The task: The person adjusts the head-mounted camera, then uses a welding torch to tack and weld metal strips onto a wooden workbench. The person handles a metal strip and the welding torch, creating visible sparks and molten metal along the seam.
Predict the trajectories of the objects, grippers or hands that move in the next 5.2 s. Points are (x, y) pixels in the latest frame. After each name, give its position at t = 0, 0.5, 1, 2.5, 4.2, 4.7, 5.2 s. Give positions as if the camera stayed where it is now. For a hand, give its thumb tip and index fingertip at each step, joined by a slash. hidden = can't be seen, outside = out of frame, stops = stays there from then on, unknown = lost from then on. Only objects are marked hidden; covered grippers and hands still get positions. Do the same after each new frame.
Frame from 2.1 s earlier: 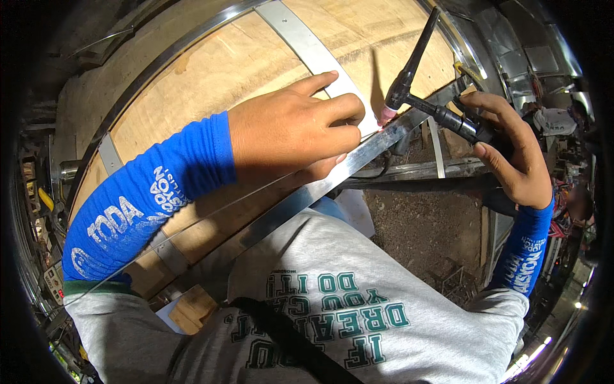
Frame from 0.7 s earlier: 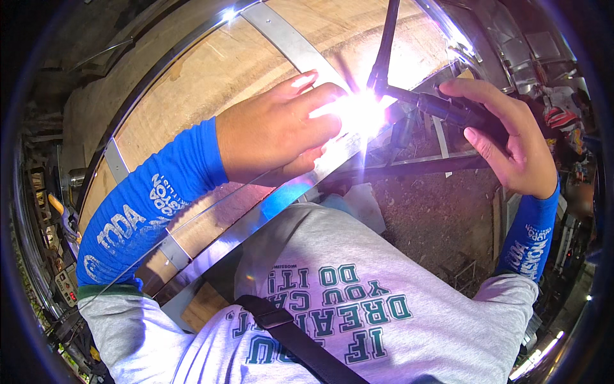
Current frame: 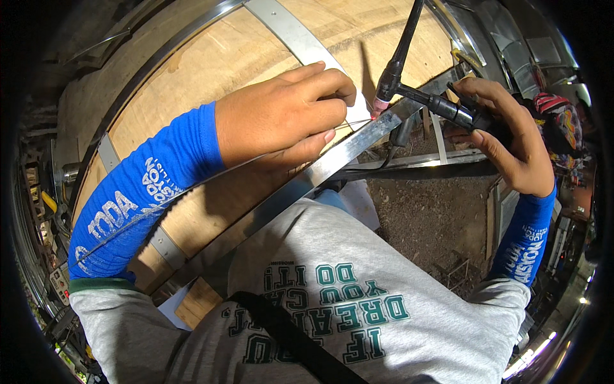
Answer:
black TIG welding torch with pink nozzle: (428, 101) (426, 103) (427, 92) (424, 113) (420, 118) (469, 85) (418, 86)
thin metal filler rod: (235, 168) (231, 171) (231, 173) (234, 169) (226, 183) (237, 145) (313, 67)
left hand: (324, 131)/(330, 119) (318, 134)/(325, 122) (303, 134)/(305, 129) (308, 145)/(303, 134) (299, 149)/(305, 136) (324, 104)/(317, 101) (321, 83)/(319, 73)
right hand: (476, 133)/(462, 84) (476, 135)/(456, 95) (474, 130)/(463, 80) (471, 140)/(459, 101) (474, 148)/(454, 107) (479, 126)/(486, 96) (385, 105)/(385, 99)

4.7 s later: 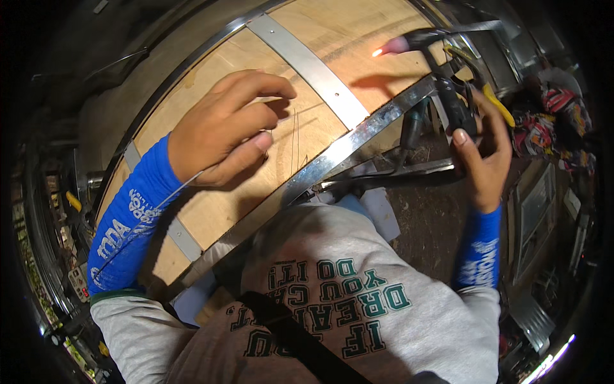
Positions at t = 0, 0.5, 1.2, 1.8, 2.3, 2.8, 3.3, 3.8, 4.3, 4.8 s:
black TIG welding torch with pink nozzle: (442, 82) (396, 90) (402, 106) (335, 223) (245, 297) (245, 292) (265, 306) (280, 378) outside (277, 376)
thin metal filler rod: (199, 175) (230, 112) (269, 337) (286, 319) (254, 366) (176, 332) (107, 276) (98, 191) hidden hidden
left hand: (266, 133)/(267, 128) (229, 128)/(243, 112) (269, 347)/(263, 325) (272, 277)/(269, 275) (233, 327)/(236, 322) (174, 338)/(179, 337) (99, 248)/(102, 240) (84, 168)/(86, 160) (47, 116)/(65, 105) (54, 242)/(54, 236)
right hand: (456, 127)/(466, 91) (360, 116)/(360, 109) (368, 138)/(366, 133) (359, 253)/(334, 232) (257, 318)/(258, 307) (248, 312)/(252, 297) (257, 318)/(264, 304) (265, 367)/(266, 359) (273, 381)/(275, 374) (263, 375)/(275, 368)

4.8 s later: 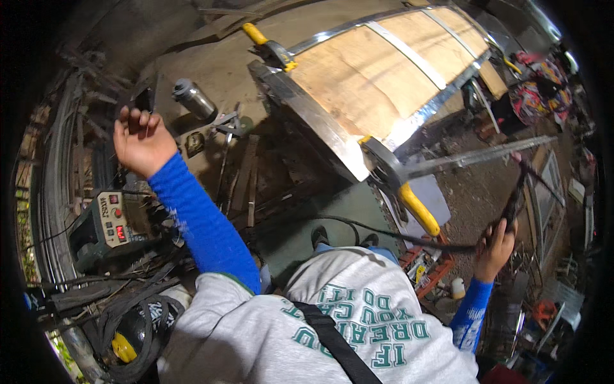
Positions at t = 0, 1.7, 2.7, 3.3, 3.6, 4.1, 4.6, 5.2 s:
black TIG welding torch with pink nozzle: (515, 199) (460, 61) (456, 82) stops
left hand: (115, 122)/(125, 108) (467, 192)/(439, 138) unknown
right hand: (500, 222)/(500, 216) (479, 67)/(467, 47) (477, 91)/(467, 70) (474, 86)/(463, 69) stops

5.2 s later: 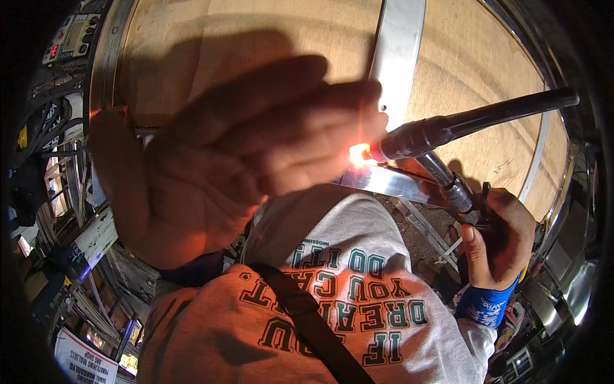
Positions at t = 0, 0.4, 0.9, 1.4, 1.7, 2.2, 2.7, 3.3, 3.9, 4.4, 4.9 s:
left hand: (110, 122)/(276, 67) (257, 123)/(378, 121) (92, 74)/(313, 26) (132, 109)/(349, 102) (132, 100)/(333, 86) (100, 87)/(320, 64) (183, 105)/(396, 134) (262, 116)/(414, 148) (319, 104)/(438, 147) (92, 105)/(254, 26) (239, 151)/(398, 142)

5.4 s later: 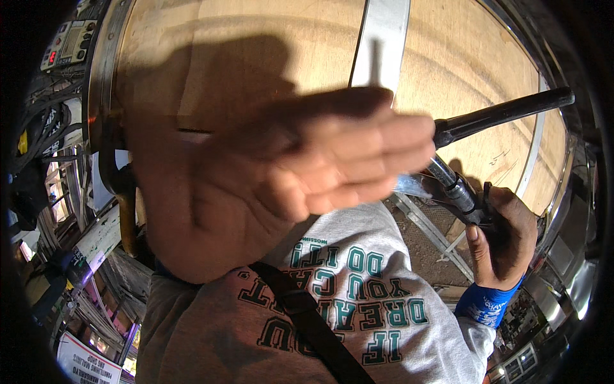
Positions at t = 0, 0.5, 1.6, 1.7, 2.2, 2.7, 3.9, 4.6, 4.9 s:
black TIG welding torch with pink nozzle: (451, 181) (455, 179) (454, 181) (457, 181) (528, 167) (538, 216) (500, 207) (505, 206) (501, 208)
left hand: (273, 59)/(387, 81) (124, 92)/(307, 68) (187, 115)/(388, 136) (178, 95)/(347, 93) (59, 114)/outside (390, 124)/(454, 108) (448, 101)/(489, 136) unknown
right hand: (463, 229)/(484, 201) (467, 227)/(490, 198) (470, 227)/(489, 200) (471, 229)/(494, 199) (516, 214)/(550, 189) (530, 240)/(549, 226) (501, 237)/(519, 221) stops

